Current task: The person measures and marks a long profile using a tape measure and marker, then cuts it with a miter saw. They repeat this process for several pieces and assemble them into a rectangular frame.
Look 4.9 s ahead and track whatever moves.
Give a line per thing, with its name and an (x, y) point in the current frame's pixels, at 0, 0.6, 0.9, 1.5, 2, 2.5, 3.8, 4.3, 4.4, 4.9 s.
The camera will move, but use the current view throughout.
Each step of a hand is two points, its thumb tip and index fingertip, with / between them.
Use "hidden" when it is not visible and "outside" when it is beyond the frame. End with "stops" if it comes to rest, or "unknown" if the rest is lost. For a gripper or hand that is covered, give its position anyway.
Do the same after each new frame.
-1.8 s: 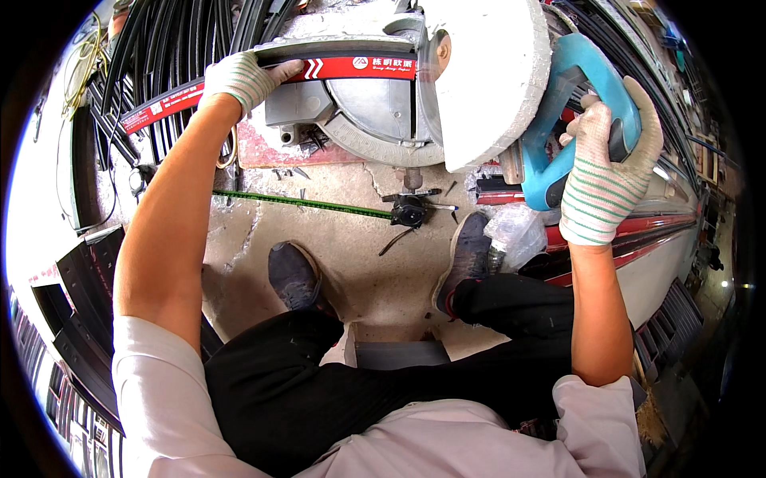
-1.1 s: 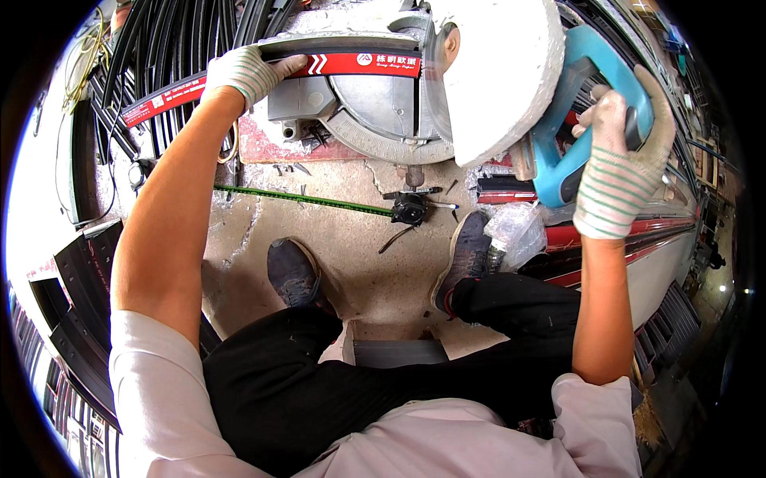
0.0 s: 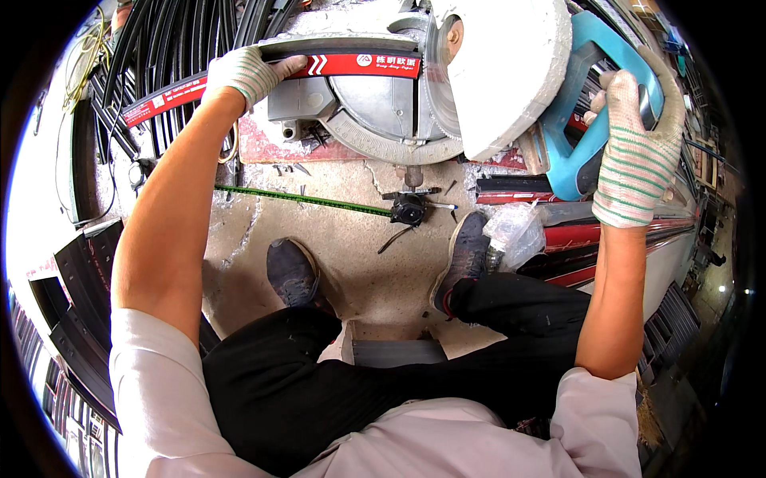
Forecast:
miter saw with blue handle: (535, 78) (528, 80) (526, 81) (525, 83) (523, 85) (518, 87) (504, 97) (496, 99) (500, 98) (562, 33)
black profile strip with red film: (273, 67) (272, 67) (273, 67) (273, 67) (273, 67) (272, 67) (273, 67) (271, 66) (273, 67) (248, 75)
left hand: (307, 63)/(276, 58) (307, 64)/(276, 58) (307, 64)/(277, 59) (308, 64)/(276, 59) (307, 64)/(275, 59) (307, 63)/(273, 59) (307, 63)/(272, 61) (309, 63)/(273, 61) (311, 63)/(275, 60) (293, 71)/(247, 71)
right hand: (613, 77)/(631, 54) (602, 85)/(625, 65) (603, 90)/(624, 68) (600, 89)/(630, 70) (601, 93)/(625, 73) (597, 100)/(623, 80) (576, 125)/(612, 107) (559, 137)/(599, 122) (568, 133)/(605, 114) unknown

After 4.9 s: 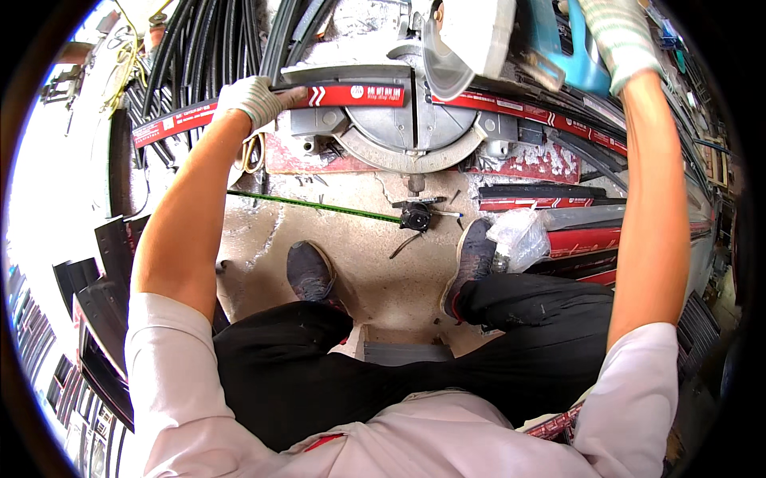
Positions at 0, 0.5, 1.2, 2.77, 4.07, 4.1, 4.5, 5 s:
miter saw with blue handle: (503, 36) outside stops
black profile strip with red film: (268, 99) (143, 147) (79, 319) (89, 318) stops
left hand: (306, 96)/(268, 96) (179, 151)/(163, 135) (84, 315)/(74, 306) (80, 327)/(86, 320) (77, 327)/(85, 321) (78, 329)/(85, 323) (78, 330)/(87, 322) (79, 329)/(90, 317)
right hand: outside outside (118, 227)/(110, 129) (140, 376)/(114, 376) (146, 368)/(124, 361) (146, 368)/(125, 361) (141, 370)/(126, 363) (141, 372)/(128, 364)

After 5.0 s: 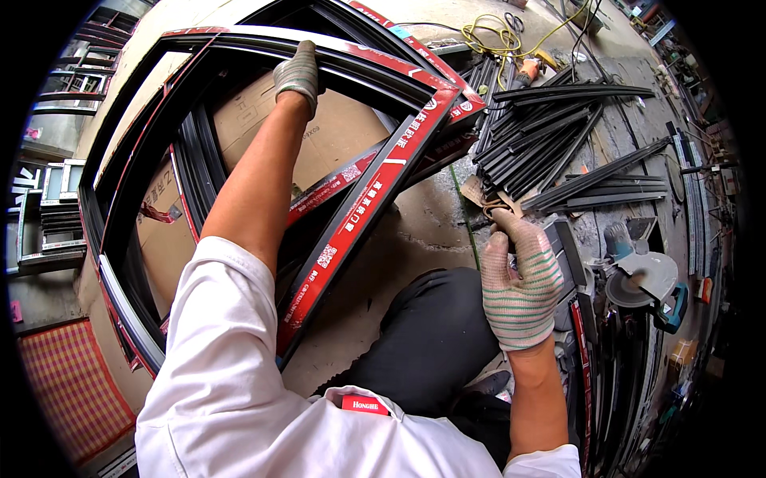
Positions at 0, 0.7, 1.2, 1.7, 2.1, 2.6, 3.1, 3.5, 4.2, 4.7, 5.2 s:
black rectangular frame with red film: (245, 167) (245, 167) (245, 167) (245, 167) (245, 167) (245, 167) (245, 167) (245, 167) (206, 252) (210, 250) (201, 245)
dark gray profile strip: (128, 311) (128, 311) (128, 311) (128, 311) (156, 360) (151, 360) (154, 362) (157, 361) (152, 369) (154, 367) (146, 379)
left hand: (312, 42)/(320, 58) (317, 41)/(317, 53) (302, 44)/(305, 75) (211, 319)/(206, 322) (217, 375)/(209, 384) (211, 376)/(205, 387) (206, 375)/(206, 384) (215, 364)/(212, 373) (247, 400)/(222, 393) (251, 412)/(224, 388) (247, 412)/(216, 398)
right hand: (503, 233)/(501, 213) (506, 240)/(507, 220) (507, 234)/(503, 216) (511, 219)/(506, 200) (526, 217)/(523, 200) (530, 221)/(528, 205) (526, 241)/(526, 222) (522, 265)/(525, 242) (278, 365)/(245, 345) stops

